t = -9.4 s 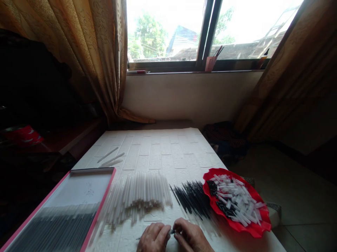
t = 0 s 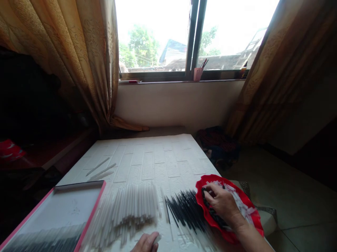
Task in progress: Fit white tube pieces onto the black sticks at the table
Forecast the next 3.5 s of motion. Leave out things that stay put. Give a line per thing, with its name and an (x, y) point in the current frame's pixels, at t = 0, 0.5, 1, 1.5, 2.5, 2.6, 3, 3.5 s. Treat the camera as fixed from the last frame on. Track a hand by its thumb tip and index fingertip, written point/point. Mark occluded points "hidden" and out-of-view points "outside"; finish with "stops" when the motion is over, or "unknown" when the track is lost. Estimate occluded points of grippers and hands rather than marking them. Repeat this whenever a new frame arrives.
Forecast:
small black tip piece: (204, 190) (167, 243) (170, 241) (167, 245) stops
right hand: (205, 191)/(204, 193) (173, 248)/(168, 245) (173, 244)/(170, 247) (168, 243)/(165, 250) (166, 243)/outside (167, 239)/outside (169, 251)/outside (168, 241)/(173, 250)

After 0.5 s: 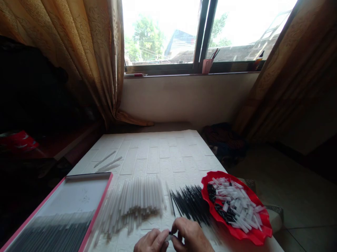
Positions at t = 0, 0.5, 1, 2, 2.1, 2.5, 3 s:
right hand: (177, 238)/(172, 235) (178, 234)/(175, 237) (173, 233)/(170, 240) (171, 233)/(176, 246) (172, 230)/(177, 249) (174, 241)/(175, 242) (173, 232)/(177, 240)

